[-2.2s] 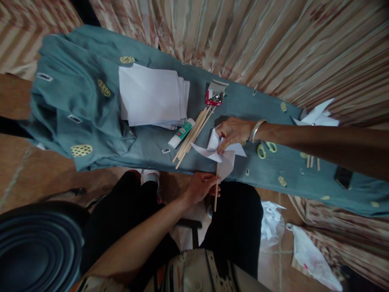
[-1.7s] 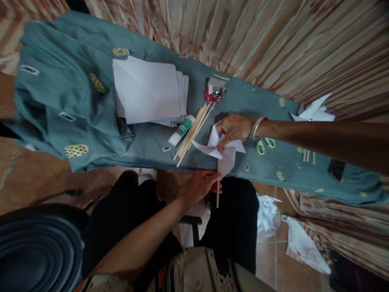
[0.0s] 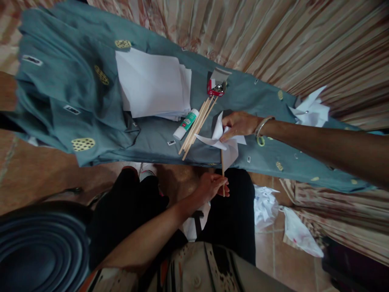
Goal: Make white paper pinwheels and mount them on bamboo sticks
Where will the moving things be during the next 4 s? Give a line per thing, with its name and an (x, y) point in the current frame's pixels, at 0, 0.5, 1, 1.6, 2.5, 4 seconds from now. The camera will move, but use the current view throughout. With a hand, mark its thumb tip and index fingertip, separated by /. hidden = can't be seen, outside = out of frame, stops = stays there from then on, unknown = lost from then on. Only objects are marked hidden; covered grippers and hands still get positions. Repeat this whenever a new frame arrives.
white paper pinwheel on bamboo stick: (222, 140) (222, 141) (224, 141) (233, 136) (251, 100) (251, 103)
left hand: (232, 177)/(228, 185) (234, 177)/(228, 185) (236, 178)/(229, 185) (246, 178)/(236, 182) (258, 147)/(244, 153) (260, 151)/(245, 156)
right hand: (219, 142)/(225, 135) (220, 141)/(225, 134) (220, 140)/(226, 133) (246, 120)/(240, 118) (261, 125)/(255, 118) (268, 120)/(269, 114)

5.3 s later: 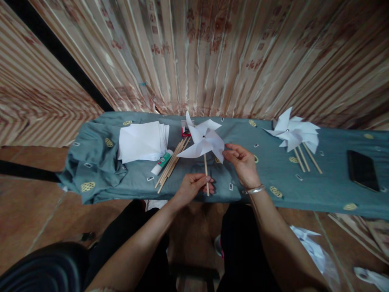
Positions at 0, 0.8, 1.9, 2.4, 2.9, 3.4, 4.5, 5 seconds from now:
white paper pinwheel on bamboo stick: (204, 138) (203, 139) (207, 140) (204, 138) (209, 136) stops
left hand: (214, 177)/(213, 183) (213, 176)/(213, 183) (215, 181)/(215, 188) (215, 177)/(214, 185) (209, 174)/(212, 178) stops
right hand: (222, 152)/(224, 147) (209, 160)/(212, 154) (230, 146)/(234, 142) (223, 152)/(226, 147) (226, 153)/(227, 147) (221, 155)/(223, 159) (236, 148)/(233, 153) (217, 157)/(217, 162)

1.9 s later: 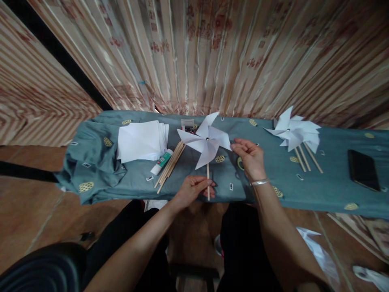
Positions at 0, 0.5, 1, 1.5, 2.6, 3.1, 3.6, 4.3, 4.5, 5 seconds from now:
left hand: (215, 181)/(215, 187) (215, 177)/(214, 185) (209, 173)/(212, 178) (210, 173)/(213, 177) (209, 173)/(212, 174) (210, 174)/(213, 176) (210, 174)/(213, 175) (208, 173)/(212, 174) (208, 172)/(211, 175) (209, 173)/(208, 184)
right hand: (231, 146)/(234, 141) (224, 151)/(226, 146) (227, 153)/(227, 147) (221, 155)/(223, 159) (236, 147)/(234, 152) (218, 157)/(218, 162) (238, 146)/(242, 139) (222, 155)/(224, 149) (217, 158)/(219, 153) (208, 163)/(210, 160)

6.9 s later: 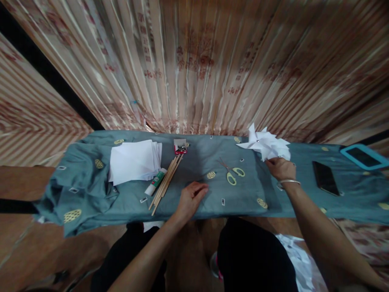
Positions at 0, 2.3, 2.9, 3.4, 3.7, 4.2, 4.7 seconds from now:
square white paper sheet: (132, 161) (132, 161) (132, 161) (132, 161) (126, 168) (196, 166) (204, 190)
left hand: (207, 189)/(210, 188) (183, 203)/(186, 207) (182, 210)/(186, 210) (182, 211)/(186, 210) (184, 211)/(188, 214) (181, 202)/(182, 190) (193, 204)/(194, 185)
right hand: (266, 161)/(268, 163) (126, 197)/(129, 198) (127, 183)/(130, 175) (130, 178)/(135, 180) (126, 167)/(138, 175) (206, 181)/(202, 176) (215, 195)/(211, 190)

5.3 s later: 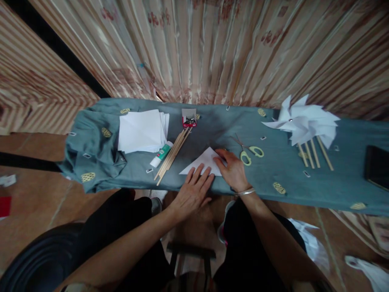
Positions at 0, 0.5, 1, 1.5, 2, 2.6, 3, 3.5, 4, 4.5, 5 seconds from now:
square white paper sheet: (207, 164) (206, 164) (210, 166) (210, 167) (213, 168) (215, 170) (215, 169) (202, 184) (210, 173) (211, 173) (206, 173)
left hand: (209, 198)/(214, 176) (209, 198)/(213, 176) (193, 195)/(197, 175) (189, 197)/(193, 176) (197, 187)/(197, 166) (199, 170)/(202, 152) (191, 174)/(205, 174) (185, 196)/(199, 176) (197, 197)/(209, 181) (197, 187)/(203, 185) (192, 192)/(197, 190)
right hand: (216, 157)/(214, 152) (213, 161)/(212, 151) (230, 172)/(234, 156) (232, 171)/(232, 158) (223, 159)/(220, 154) (224, 163)/(220, 156) (236, 163)/(229, 157) (234, 185)/(221, 172) (236, 180)/(221, 171) (232, 184)/(222, 174) (223, 179)/(221, 179)

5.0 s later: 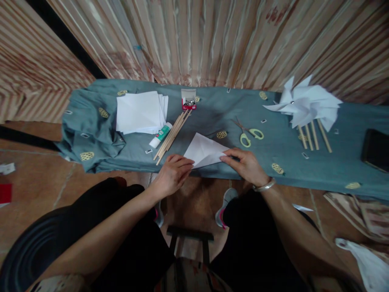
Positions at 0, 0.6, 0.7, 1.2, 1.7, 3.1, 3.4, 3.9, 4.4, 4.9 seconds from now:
left hand: (190, 171)/(195, 170) (202, 180)/(210, 160) (202, 179)/(208, 158) unknown
right hand: (221, 158)/(219, 159) (212, 144)/(212, 145) (212, 144)/(212, 145) (211, 142)/(211, 143) (211, 142)/(211, 143) (234, 148)/(234, 135) (217, 149)/(216, 141) (217, 151)/(216, 143) (215, 153)/(216, 143) (214, 153)/(216, 144)

